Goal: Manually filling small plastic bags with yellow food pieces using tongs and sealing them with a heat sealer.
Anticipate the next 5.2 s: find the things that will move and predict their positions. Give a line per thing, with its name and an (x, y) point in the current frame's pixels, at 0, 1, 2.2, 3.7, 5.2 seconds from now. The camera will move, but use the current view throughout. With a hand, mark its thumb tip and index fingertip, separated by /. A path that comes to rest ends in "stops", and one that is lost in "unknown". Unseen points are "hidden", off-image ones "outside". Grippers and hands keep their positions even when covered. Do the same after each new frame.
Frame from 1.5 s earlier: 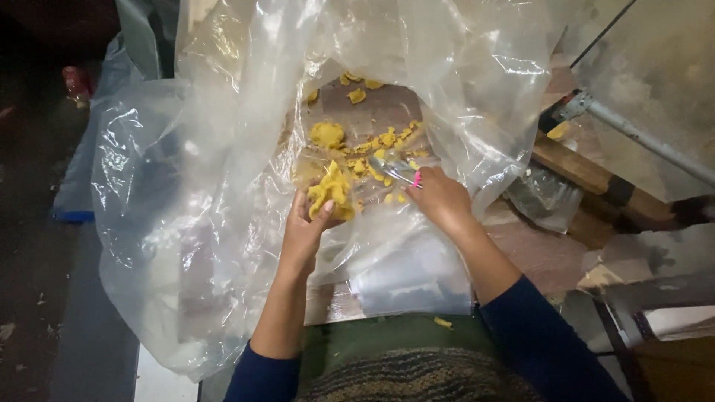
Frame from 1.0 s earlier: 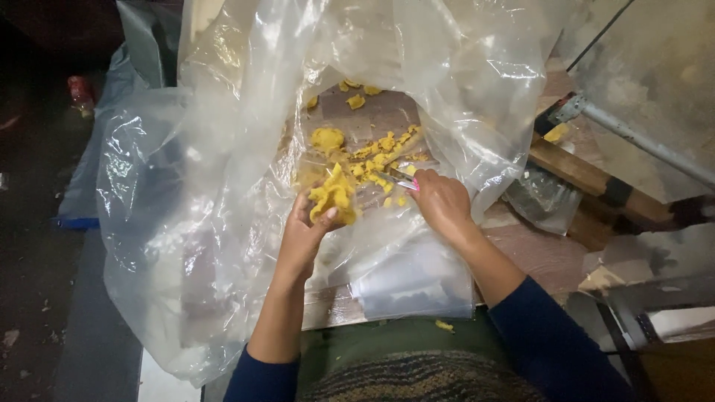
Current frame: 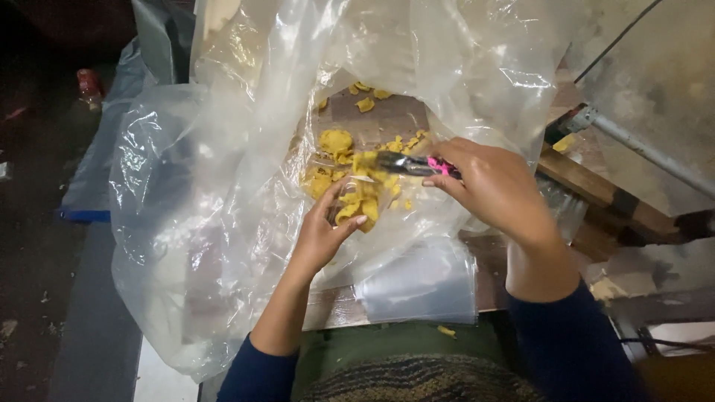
metal tongs with pink band: (416, 165) (349, 176) (432, 179) (512, 252) (512, 252)
small clear plastic bag for chips: (357, 203) (305, 218) (369, 220) (466, 256) (565, 221)
left hand: (365, 220)/(343, 178) (303, 243)/(283, 198) (366, 236)/(365, 200) (483, 243)/(485, 208) (564, 197)/(575, 191)
right hand: (433, 182)/(430, 161) (370, 183)/(366, 178) (458, 188)/(439, 172) (489, 225)/(496, 232) (613, 220)/(614, 214)

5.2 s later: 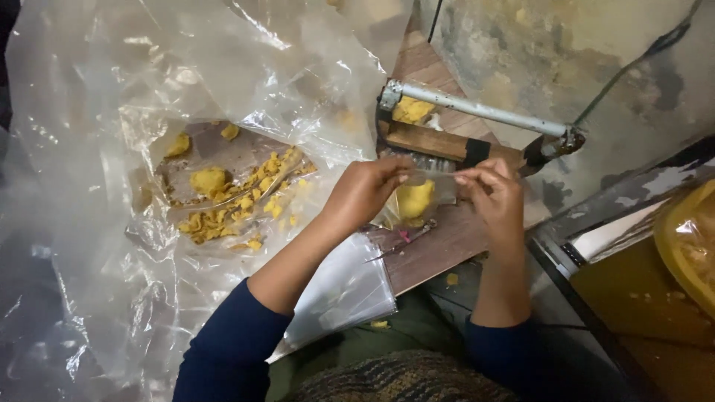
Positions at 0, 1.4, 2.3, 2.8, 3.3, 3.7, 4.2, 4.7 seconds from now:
small clear plastic bag for chips: (414, 199) (399, 204) (247, 259) (258, 269) (454, 171) outside hidden hidden
left hand: (400, 179)/(409, 168) (376, 179)/(377, 177) (207, 256)/(184, 236) (256, 253)/(241, 243) (319, 272)/(320, 214) (367, 255)/(374, 219) (343, 297)/(340, 268) (324, 300)/(323, 274)
right hand: (457, 181)/(458, 175) (437, 162)/(435, 175) (256, 286)/(263, 224) (274, 281)/(275, 235) (457, 194)/(483, 174) outside (349, 277)/(337, 266) (330, 292)/(318, 268)

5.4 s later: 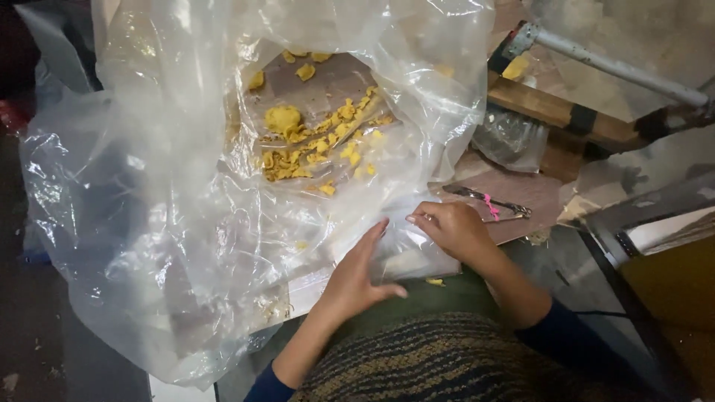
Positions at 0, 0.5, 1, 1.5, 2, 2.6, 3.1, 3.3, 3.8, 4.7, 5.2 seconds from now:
metal tongs with pink band: (489, 204) (489, 204) (489, 204) (489, 204) (489, 204) (489, 204) (489, 204) (489, 204) (489, 204) (480, 206) (294, 122)
small clear plastic bag for chips: (408, 243) (398, 243) (414, 260) (421, 284) (379, 282) (380, 289) (375, 291) (345, 287) (401, 265) (302, 345) (287, 304)
left hand: (403, 290)/(387, 221) (387, 253)/(396, 238) (383, 262)/(391, 268) (387, 299)/(395, 300) (343, 316)/(356, 314) (341, 292)/(350, 301) (334, 289)/(340, 299) (304, 289)/(308, 317) (396, 261)/(386, 278) (266, 331)/(276, 316) (258, 313)/(265, 289)
right hand: (414, 221)/(414, 221) (404, 242)/(403, 236) (438, 247)/(435, 245) (449, 281)/(445, 278) (399, 268)/(397, 265) (413, 297)/(419, 298) (405, 266)/(408, 265) (382, 265)/(382, 270) (405, 283)/(417, 283) (478, 224)/(475, 197) (292, 128)/(309, 128)

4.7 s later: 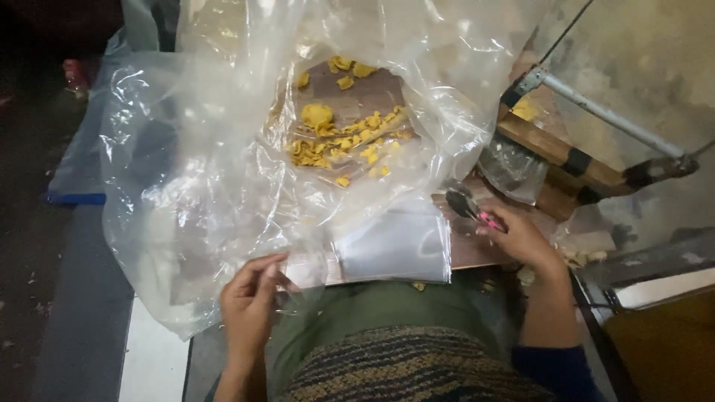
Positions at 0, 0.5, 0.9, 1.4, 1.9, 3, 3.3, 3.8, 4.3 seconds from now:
metal tongs with pink band: (478, 214) (327, 117) (350, 120) (392, 173) (383, 184) (349, 118) (343, 106) (393, 173) (391, 174)
small clear plastic bag for chips: (299, 288) (297, 244) (324, 201) (368, 175) (357, 184) (319, 189) (326, 177) (340, 177) (351, 171)
large round yellow chip: (317, 115) (308, 118) (329, 106) (366, 157) (355, 180) (318, 189) (326, 177) hidden hidden
left hand: (273, 267)/(283, 258) (271, 245)/(281, 228) (308, 194)/(312, 182) (347, 162)/(349, 149) (341, 168)/(348, 153) (293, 179)/(302, 167) (298, 171)/(305, 159) (310, 170)/(314, 154) (353, 177)/(355, 158)
right hand: (473, 229)/(474, 207) (325, 121)/(338, 126) (360, 132)/(360, 121) (409, 180)/(405, 169) (402, 186)/(400, 179) (356, 80)/(354, 87) (362, 115)/(360, 115) (415, 179)/(398, 162) (418, 186)/(406, 171)

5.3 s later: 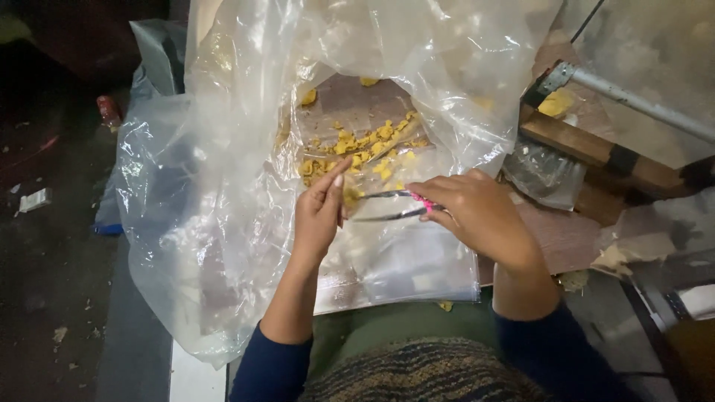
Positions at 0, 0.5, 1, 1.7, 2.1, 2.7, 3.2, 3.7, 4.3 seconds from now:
metal tongs with pink band: (397, 204) (392, 157) (361, 139) (358, 135) (369, 149) (366, 148) (333, 144) (355, 146) (377, 159)
small clear plastic bag for chips: (353, 199) (338, 191) (290, 201) (314, 203) (324, 196) (288, 204) (298, 229) (314, 230) (323, 210)
left hand: (336, 181)/(345, 161) (358, 215)/(327, 184) (312, 218)/(286, 189) (332, 221)/(311, 192) (342, 218)/(306, 173) (314, 222)/(273, 185) (313, 245)/(294, 216) (328, 244)/(302, 210) (340, 234)/(301, 192)
right hand: (426, 216)/(410, 189) (406, 182)/(401, 152) (368, 156)/(379, 157) (375, 154)/(372, 138) (388, 162)/(379, 143) (388, 159)/(388, 141) (347, 168)/(347, 156) (378, 161)/(369, 144) (404, 185)/(395, 144)

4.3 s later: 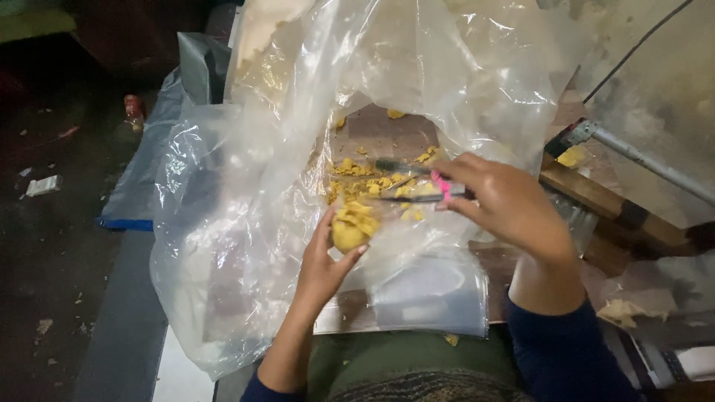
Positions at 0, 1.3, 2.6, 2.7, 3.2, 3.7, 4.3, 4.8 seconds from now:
metal tongs with pink band: (416, 183) (343, 153) (393, 208) (434, 166) (382, 167) (354, 172) (381, 217) (402, 176)
small clear plastic bag for chips: (353, 226) (344, 250) (355, 246) (340, 236) (332, 248) (330, 249) (352, 252) (335, 242)
left hand: (367, 251)/(333, 206) (354, 269)/(333, 226) (366, 272)/(341, 223) (356, 269)/(326, 224) (345, 272)/(320, 233) (334, 269)/(318, 235) (363, 270)/(338, 230) (349, 261)/(320, 228)
right hand: (439, 210)/(433, 171) (352, 161)/(350, 155) (426, 197)/(414, 181) (438, 184)/(432, 154) (395, 181)/(397, 170) (373, 175)/(369, 182) (405, 222)/(393, 201) (418, 200)/(411, 174)

